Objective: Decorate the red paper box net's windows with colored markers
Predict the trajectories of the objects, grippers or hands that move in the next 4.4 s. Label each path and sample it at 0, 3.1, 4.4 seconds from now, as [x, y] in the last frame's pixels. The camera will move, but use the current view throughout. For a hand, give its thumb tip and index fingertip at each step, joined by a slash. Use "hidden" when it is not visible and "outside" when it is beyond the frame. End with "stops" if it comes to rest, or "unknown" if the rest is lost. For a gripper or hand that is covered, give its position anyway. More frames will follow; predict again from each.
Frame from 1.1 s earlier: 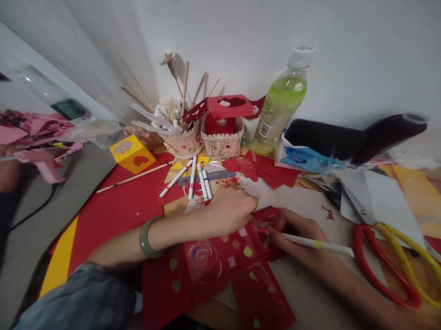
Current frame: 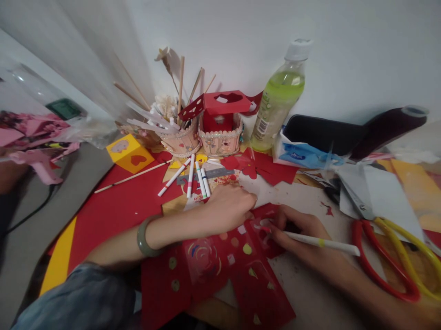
white marker with yellow and pink bands: [312, 241] [282, 171] [294, 168]
white marker with green band: [201, 181] [201, 181] [292, 153]
left hand: [246, 209]/[244, 209] [195, 161]/[198, 167] [211, 211]/[214, 198]
right hand: [272, 224]/[286, 235] [292, 182]/[293, 181] [302, 171]/[296, 173]

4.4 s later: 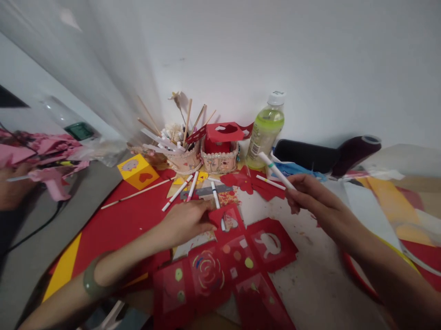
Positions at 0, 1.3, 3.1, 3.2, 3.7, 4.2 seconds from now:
red paper box net: [238, 258] [260, 229] [260, 230] [260, 231] [264, 232] [259, 238]
white marker with green band: [278, 173] [303, 196] [282, 204] stops
white marker with dark red bands: hidden hidden [391, 251] [386, 254] [342, 277] [333, 295]
left hand: [212, 225]/[215, 213] [179, 149]/[184, 153] [249, 201]/[252, 202] [256, 203]/[267, 202] [261, 230]/[265, 237] [263, 245]/[272, 246]
right hand: [287, 189]/[283, 190] [311, 206]/[308, 202] [365, 238]/[353, 235] [341, 232]/[336, 237] [289, 251]/[302, 265] [292, 263]/[305, 283]

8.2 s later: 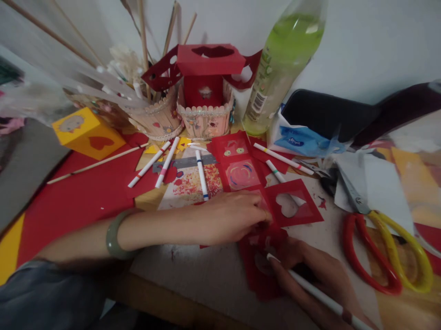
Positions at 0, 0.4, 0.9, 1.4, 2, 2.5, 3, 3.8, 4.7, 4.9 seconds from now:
white marker with dark red bands: [317, 293] [319, 296] [312, 292] [314, 294] [312, 292] [312, 292] [315, 296] [316, 294] [351, 295] [350, 298]
right hand: [271, 257]/[287, 279] [274, 258]/[291, 283] [271, 258]/[285, 280] [273, 256]/[289, 280] [273, 258]/[288, 280] [273, 258]/[289, 279] [275, 259]/[293, 283] [275, 259]/[292, 284] [292, 247]/[311, 274] [290, 250]/[308, 273]

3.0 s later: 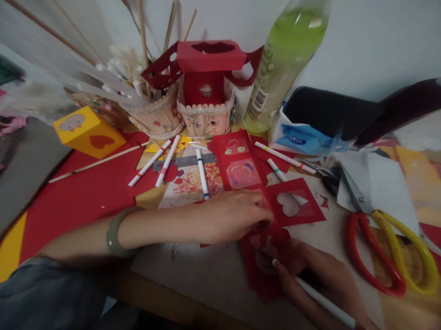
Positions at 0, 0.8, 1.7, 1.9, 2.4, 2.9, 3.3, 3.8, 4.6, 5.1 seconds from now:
white marker with dark red bands: [317, 296] [318, 294] [354, 296] [353, 298] [346, 297] [347, 300] [348, 301] [376, 300] [440, 270] outside
left hand: [257, 224]/[265, 228] [255, 224]/[265, 227] [254, 225]/[264, 226] [255, 227]/[265, 227] [256, 226]/[266, 226] [255, 227]/[265, 227] [254, 226]/[265, 226] [256, 228]/[265, 226] [278, 217]/[279, 214] [285, 232]/[286, 223]
right hand: [276, 258]/[295, 283] [276, 258]/[294, 284] [293, 247]/[313, 273] [292, 249]/[310, 273] [288, 250]/[305, 272] [288, 252]/[305, 275] [288, 254]/[305, 275] [301, 247]/[322, 270] [404, 227]/[391, 241] outside/[421, 257]

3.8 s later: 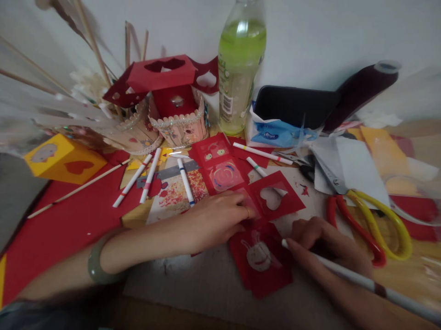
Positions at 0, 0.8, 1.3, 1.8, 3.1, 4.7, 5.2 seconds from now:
white marker with dark red bands: [351, 276] [389, 232] [405, 225] [377, 247] [340, 235] [169, 161] [169, 161]
left hand: [244, 226]/[253, 223] [251, 214]/[254, 211] [257, 227]/[261, 218] [256, 232]/[266, 222] [274, 253]/[272, 239] [79, 90]/[93, 96] [65, 57]/[89, 66]
right hand: [285, 238]/[304, 257] [360, 203]/[352, 218] [393, 184]/[363, 230] [351, 219]/[338, 249] [288, 214]/[295, 239] unknown

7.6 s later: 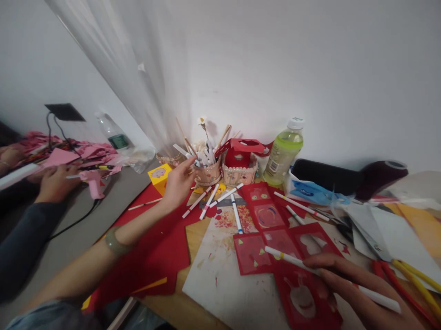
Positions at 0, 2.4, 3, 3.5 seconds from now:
white marker with yellow and pink bands: hidden [301, 237] [234, 211] [235, 219]
left hand: [195, 171]/[199, 160] [199, 162]/[203, 167] [199, 161]/[202, 166] [273, 168]/[260, 174]

